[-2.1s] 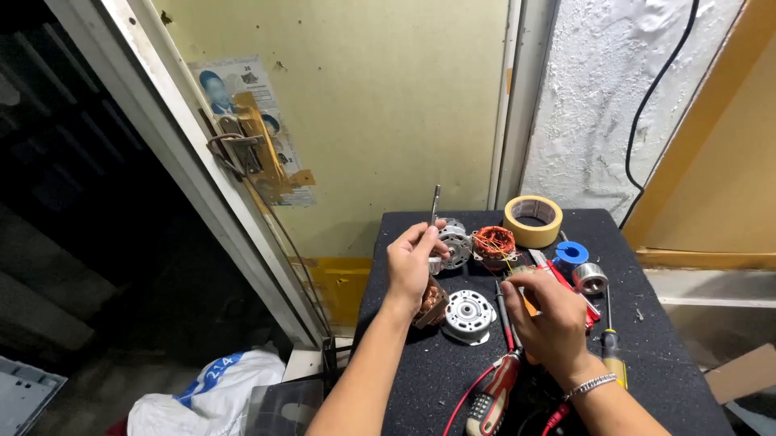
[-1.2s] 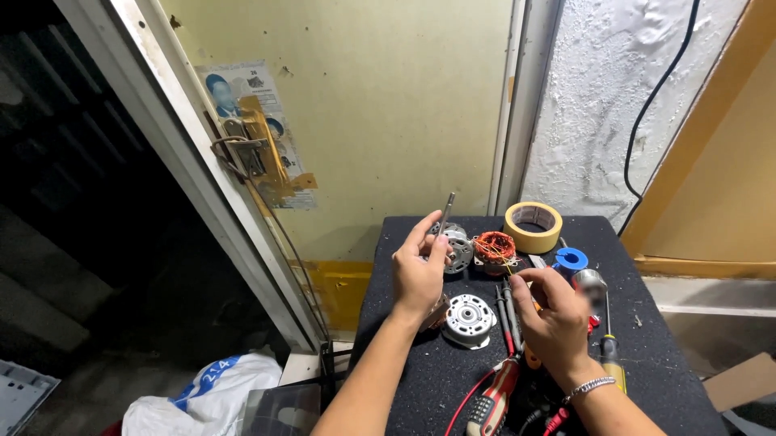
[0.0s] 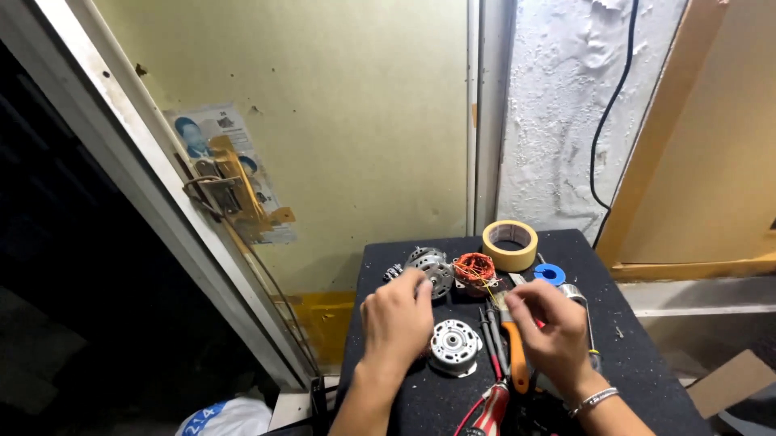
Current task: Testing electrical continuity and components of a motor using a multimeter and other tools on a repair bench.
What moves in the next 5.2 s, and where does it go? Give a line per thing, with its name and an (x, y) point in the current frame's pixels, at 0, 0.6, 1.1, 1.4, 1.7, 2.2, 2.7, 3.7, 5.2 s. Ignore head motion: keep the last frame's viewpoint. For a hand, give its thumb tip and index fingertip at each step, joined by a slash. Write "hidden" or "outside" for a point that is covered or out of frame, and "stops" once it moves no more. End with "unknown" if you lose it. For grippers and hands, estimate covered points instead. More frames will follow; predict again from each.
metal motor rotor with shaft: (429, 299) (443, 299) (439, 302) (435, 303) (436, 301) (438, 302) (438, 306) (440, 335) (449, 300)
left hand: (428, 285)/(423, 285) (443, 274)/(455, 281) (440, 272)/(435, 280) (434, 268)/(431, 272) (436, 266)/(432, 281) (435, 267)/(449, 281) (442, 271)/(443, 285) (458, 294)/(443, 304) (425, 272)/(443, 274)
right hand: (508, 299)/(508, 305) (491, 301)/(496, 310) (491, 300)/(496, 311) (488, 303)/(490, 310) (489, 302)/(491, 309) (484, 303)/(486, 311) (484, 300)/(485, 305) (489, 295)/(488, 294) (456, 333)/(464, 306)

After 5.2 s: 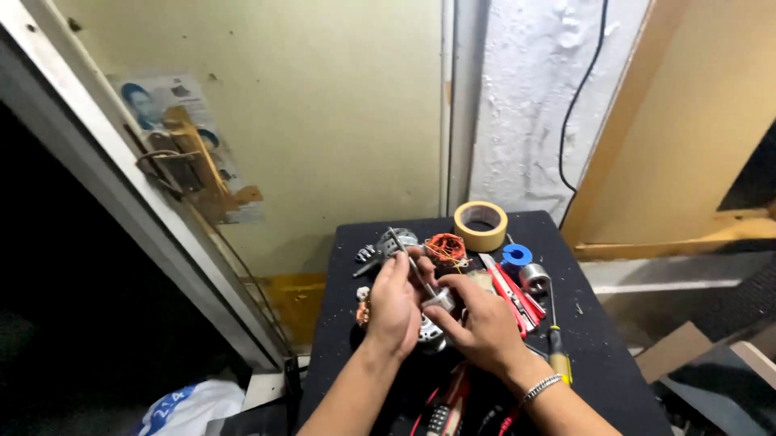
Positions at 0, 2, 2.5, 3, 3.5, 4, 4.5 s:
metal motor rotor with shaft: (423, 279) (435, 275) (458, 269) (452, 273) (459, 269) stops
left hand: (400, 251)/(418, 253) (438, 266)/(447, 262) unknown
right hand: (429, 311)/(438, 285) (442, 294)/(442, 290) (458, 292)/(455, 279) (465, 282)/(456, 284) (453, 284)/(457, 277) (457, 282)/(463, 277) (458, 274)/(451, 278)

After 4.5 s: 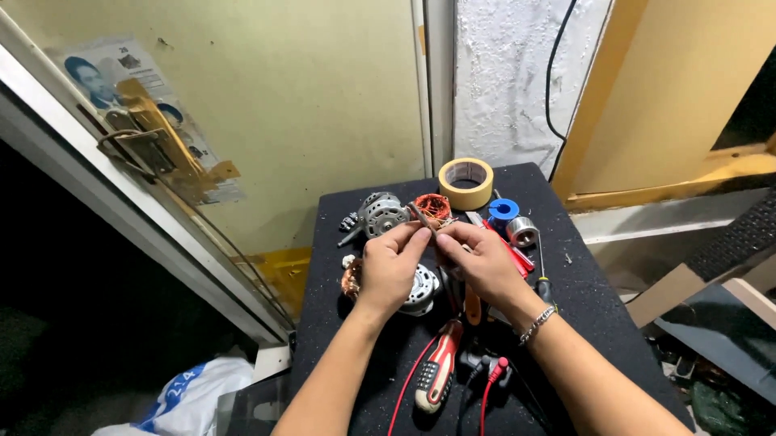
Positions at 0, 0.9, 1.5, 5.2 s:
metal motor rotor with shaft: (435, 235) (423, 237) (420, 230) (461, 225)
left hand: (429, 227)/(439, 223) (410, 213)/(419, 210) (418, 218)/(418, 225) unknown
right hand: (436, 238)/(429, 242) (412, 262)/(421, 232) (414, 255)/(423, 227) (448, 227)/(457, 247)

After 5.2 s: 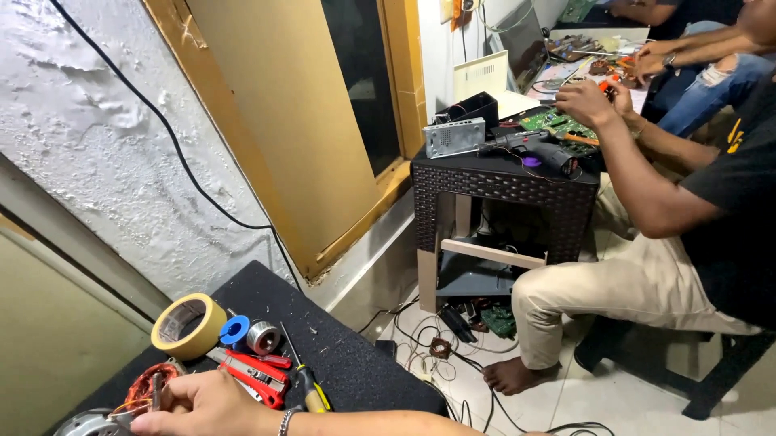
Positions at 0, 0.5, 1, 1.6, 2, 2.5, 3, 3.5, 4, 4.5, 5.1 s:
metal motor rotor with shaft: (155, 406) (140, 412) (152, 432) outside outside outside outside outside stops
right hand: (134, 424)/(170, 429) (137, 427)/(158, 429) (141, 428)/(165, 430) (162, 408)/(151, 421) (148, 426)/(142, 430) outside (153, 429)/(145, 433) outside outside outside outside

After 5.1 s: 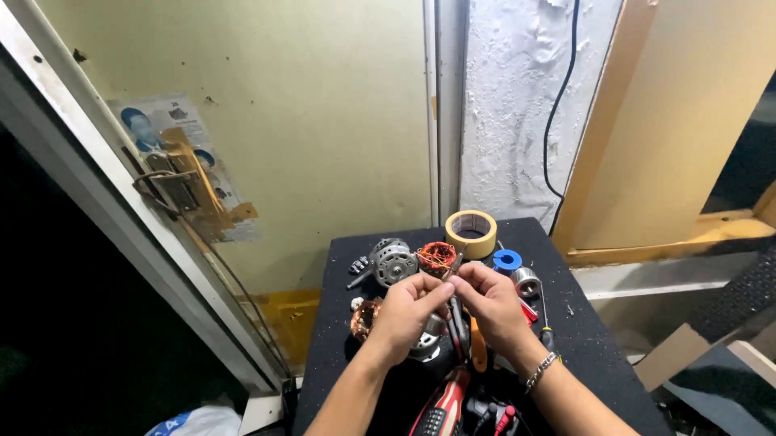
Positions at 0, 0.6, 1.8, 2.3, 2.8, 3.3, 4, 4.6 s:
left hand: (448, 284)/(444, 297) (444, 285)/(452, 296) (450, 284)/(459, 292) (455, 293)/(450, 286) (456, 290)/(452, 293) (444, 277)/(454, 292) (446, 273)/(451, 280) (451, 278)/(457, 277)
right hand: (450, 279)/(449, 285) (449, 280)/(444, 282) (447, 278)/(441, 275) (451, 276)/(447, 272) (452, 279)/(449, 279) (455, 273)/(451, 266) stops

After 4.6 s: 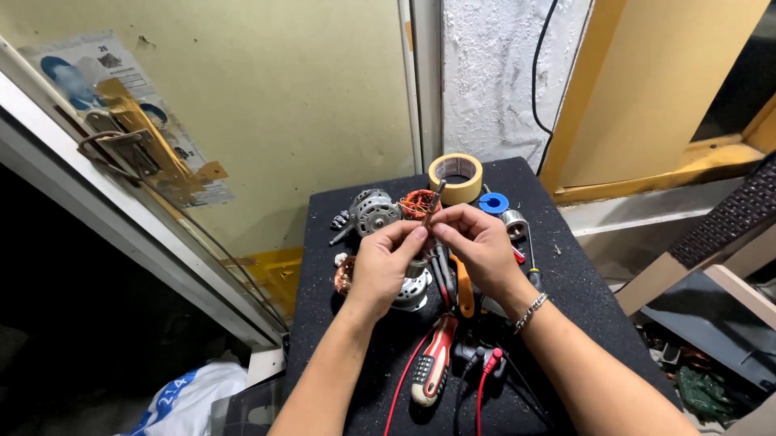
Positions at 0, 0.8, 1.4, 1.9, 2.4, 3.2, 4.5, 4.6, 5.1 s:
left hand: (426, 229)/(433, 228) (429, 233)/(438, 239) (524, 344)/(540, 319) unknown
right hand: (430, 224)/(425, 216) (431, 224)/(425, 222) (439, 219)/(442, 229) (433, 216)/(431, 226) (432, 215)/(430, 226) (433, 215)/(429, 215) (428, 229)/(422, 231) stops

